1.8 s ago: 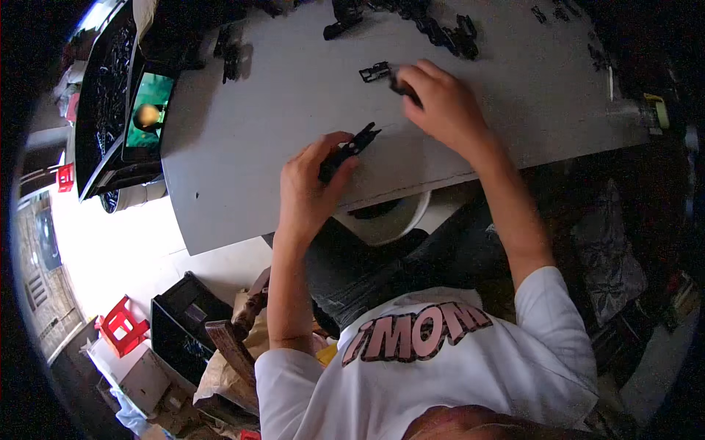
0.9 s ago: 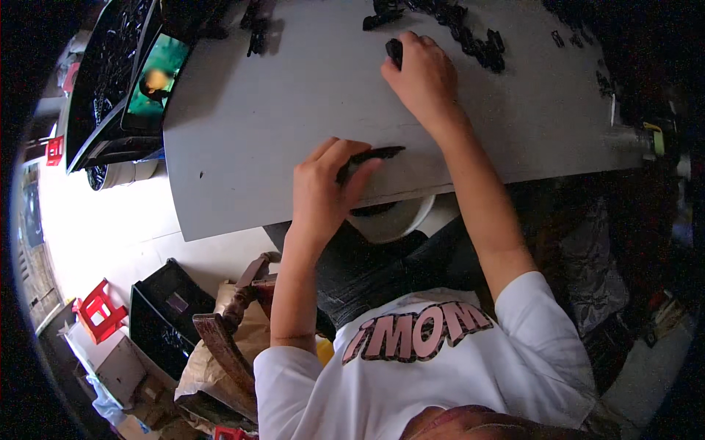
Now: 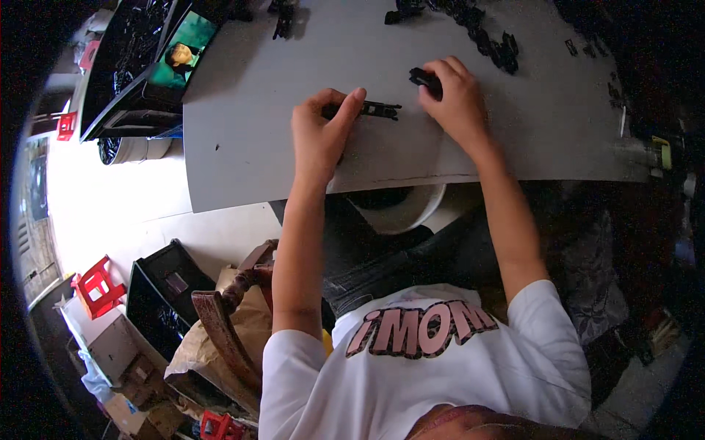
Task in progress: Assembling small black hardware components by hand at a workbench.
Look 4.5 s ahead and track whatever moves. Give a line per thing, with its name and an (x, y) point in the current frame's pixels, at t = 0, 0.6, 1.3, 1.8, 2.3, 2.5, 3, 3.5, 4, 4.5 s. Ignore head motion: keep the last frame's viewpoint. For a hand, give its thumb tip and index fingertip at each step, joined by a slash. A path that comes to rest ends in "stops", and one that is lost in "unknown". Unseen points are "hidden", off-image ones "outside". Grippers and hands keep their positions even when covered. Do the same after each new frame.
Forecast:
black oblong latch cover: (425, 79) (381, 113) hidden hidden hidden hidden hidden hidden hidden hidden
long black latch lever: hidden hidden hidden hidden (421, 34) (431, 46) stops
small black slotted bracket: hidden hidden hidden hidden (462, 104) (459, 103) (465, 123) (464, 128) (469, 132) (456, 123)
black oblong latch cover: hidden hidden hidden hidden hidden (510, 97) (510, 97) (507, 97) (515, 122) (494, 140)
left hand: (363, 90)/(356, 112) (377, 115)/(359, 118) (377, 199)/(374, 180) (400, 44)/(403, 14) (402, 89)/(408, 65) (404, 101)/(416, 76) (449, 119)/(462, 101) (447, 138)/(455, 122) (474, 146)/(466, 120) (414, 118)/(427, 95)
right hand: (422, 87)/(426, 65) (393, 127)/(387, 105) (445, 50)/(452, 24) (435, 65)/(425, 37) (505, 91)/(500, 81) (463, 115)/(467, 105) (491, 123)/(492, 117) (509, 108)/(514, 97) (506, 127)/(514, 108) (489, 145)/(494, 126)

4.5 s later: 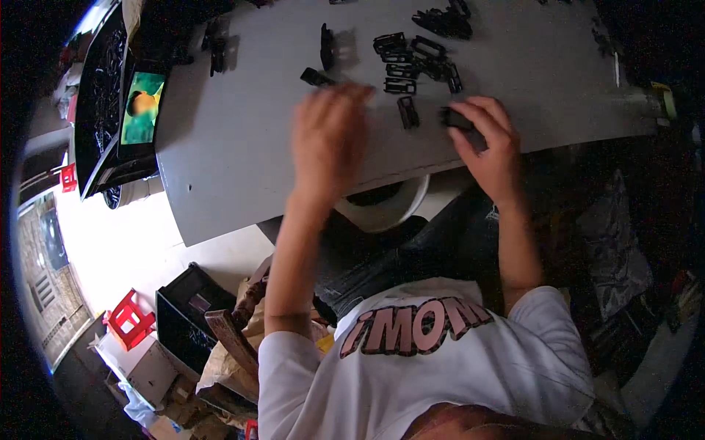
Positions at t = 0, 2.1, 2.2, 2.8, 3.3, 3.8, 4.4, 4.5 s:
long black latch lever: (318, 79) (366, 162) (367, 163) (359, 169) hidden hidden hidden hidden
long black latch lever: (327, 46) (327, 46) (327, 46) (327, 46) (327, 46) (313, 70) (350, 166) (351, 166)
black oblong latch cover: (457, 120) (385, 164) (385, 164) (379, 171) hidden hidden hidden hidden
small black slotted bracket: (400, 86) (400, 86) (400, 86) (400, 86) (405, 98) (407, 118) stops
left hand: (362, 118)/(366, 91) (364, 167)/(365, 133) (364, 167)/(366, 134) (360, 160)/(362, 151) (325, 83)/(327, 65) (321, 82)/(320, 65) (369, 158)/(371, 151) (371, 158)/(372, 151)
right hand: (458, 125)/(459, 103) (386, 183)/(390, 166) (386, 184)/(389, 167) (378, 186)/(373, 174) (414, 109)/(417, 98) (436, 53)/(440, 45) (509, 79)/(510, 62) (514, 88)/(515, 68)

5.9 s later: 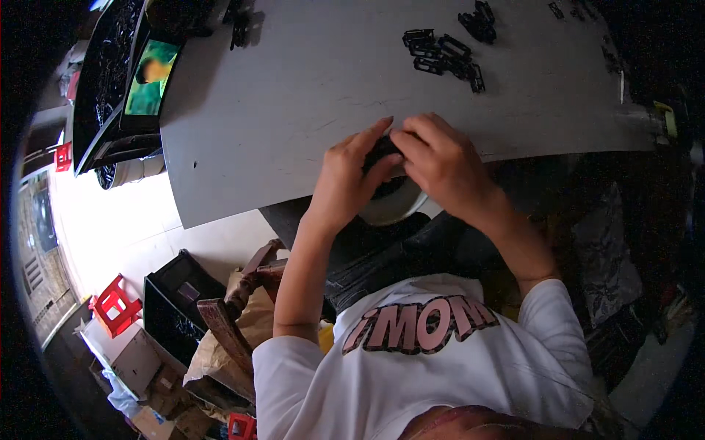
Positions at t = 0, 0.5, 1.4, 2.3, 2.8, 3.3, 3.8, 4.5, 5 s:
black oblong latch cover: (414, 132) (398, 150) hidden hidden hidden hidden hidden hidden hidden
small black slotted bracket: (428, 66) (428, 66) (432, 112) (434, 116) hidden hidden hidden hidden hidden
black oblong latch cover: hidden hidden hidden (513, 102) (432, 119) (413, 145) (413, 163) hidden hidden
long black latch lever: hidden hidden hidden (290, 57) (375, 147) (369, 147) (384, 163) hidden hidden
small black slotted bracket: hidden hidden hidden (475, 79) (475, 79) (475, 79) (475, 79) (493, 84) (462, 127)
left hand: (388, 154)/(389, 124) (375, 156)/(382, 135) (417, 120)/(416, 99) (300, 66)/(290, 59) (374, 159)/(371, 134) (377, 158)/(376, 131) (394, 170)/(394, 140) (406, 214)/(421, 198) outside
right hand: (406, 158)/(395, 135) (405, 152)/(407, 139) (472, 77)/(466, 62) (503, 104)/(508, 87) (438, 127)/(428, 105) (414, 154)/(403, 127) (413, 178)/(417, 157) (489, 93)/(486, 68) (459, 134)/(461, 115)

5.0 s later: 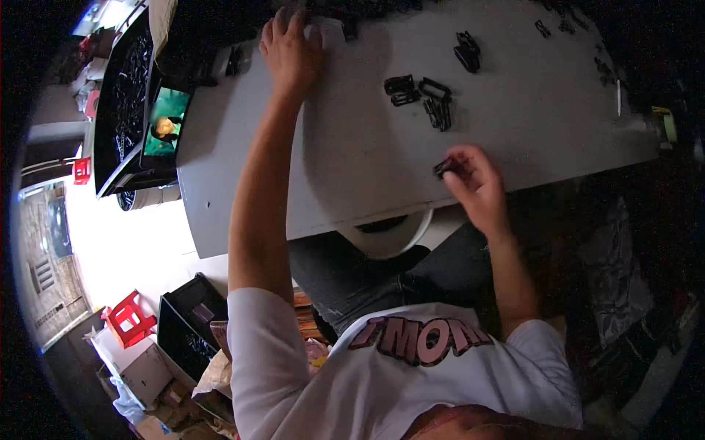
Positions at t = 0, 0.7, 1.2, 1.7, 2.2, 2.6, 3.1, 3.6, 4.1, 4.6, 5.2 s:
small black slotted bracket: (445, 168) (423, 168) (423, 168) (423, 168) hidden hidden hidden hidden hidden hidden hidden
black oblong latch cover: hidden (464, 61) (485, 92) (450, 163) (426, 167) (437, 168) (401, 187) (406, 202) hidden hidden hidden
long black latch lever: hidden hidden hidden hidden hidden (366, 170) (371, 191) (379, 199) (369, 202) hidden hidden
small black slotted bracket: hidden hidden hidden hidden hidden hidden hidden hidden (442, 108) (432, 123) (444, 135)
left hand: (312, 29)/(304, 9) (326, 39)/(331, 20) (326, 155)/(342, 118) (348, 161)/(346, 133) (342, 167)/(343, 146) (367, 183)/(363, 151) (378, 200)/(376, 172) (382, 207)/(381, 180) (375, 193)/(374, 187) (370, 200)/(375, 184) (337, 189)/(338, 179)
right hand: (444, 173)/(445, 155) (471, 56)/(477, 54) (474, 86)/(484, 87) (452, 171)/(451, 147) (432, 177)/(427, 155) (440, 171)/(433, 151) (407, 194)/(394, 173) (406, 212)/(410, 198) (437, 104)/(443, 93) (437, 122)/(435, 108) (447, 93)/(451, 74)

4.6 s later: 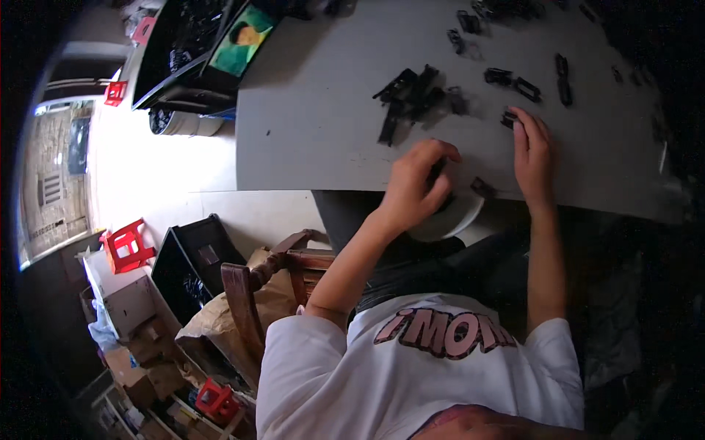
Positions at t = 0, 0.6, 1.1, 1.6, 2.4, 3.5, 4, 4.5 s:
long black latch lever: (426, 103) (426, 103) (426, 103) (426, 103) (438, 100) hidden (491, 75) (494, 77)
small black slotted bracket: (456, 100) (456, 100) (456, 100) (456, 100) (456, 104) (502, 135) stops
small black slotted bracket: (511, 120) (520, 134) (520, 134) (518, 138) hidden hidden hidden hidden
black oblong latch cover: (527, 89) (521, 86) (560, 136) (557, 147) (564, 147) stops
small black slotted bracket: (498, 77) (498, 77) (498, 77) (498, 77) (498, 77) (498, 77) (515, 65) (517, 84)
left hand: (441, 173)/(450, 159) (412, 152)/(418, 142) (456, 133)/(459, 116) (509, 147)/(509, 128) (432, 111)/(425, 101) (479, 146)/(485, 121) (487, 82)/(481, 70) (490, 81)/(476, 66)
right hand: (515, 121)/(514, 108) (528, 98)/(535, 82) (557, 136)/(565, 124) (552, 146)/(560, 134) (460, 94)/(449, 86) (506, 77)/(508, 62) (511, 84)/(505, 69) (519, 73)/(517, 77)

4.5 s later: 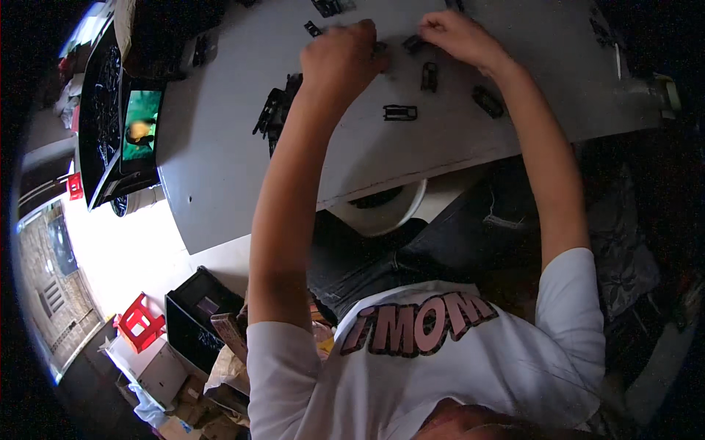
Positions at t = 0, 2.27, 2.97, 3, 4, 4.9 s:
long black latch lever: hidden (344, 151) (366, 169) (366, 167) hidden hidden
long black latch lever: (290, 95) (290, 95) (290, 95) (290, 95) (308, 82) (357, 156)
black oblong latch cover: (488, 101) (386, 144) (388, 173) (401, 177) hidden hidden
black oblong latch cover: (462, 31) (462, 31) (462, 31) (462, 31) (469, 90) (388, 151)
left hand: (382, 53)/(363, 44) (358, 160)/(346, 140) (375, 171)/(360, 141) (374, 171)/(358, 141) (294, 97)/(285, 88) (363, 166)/(361, 139)
right hand: (417, 30)/(418, 35) (400, 150)/(387, 121) (394, 177)/(381, 144) (394, 178)/(385, 143) (460, 91)/(462, 72) (395, 155)/(381, 133)

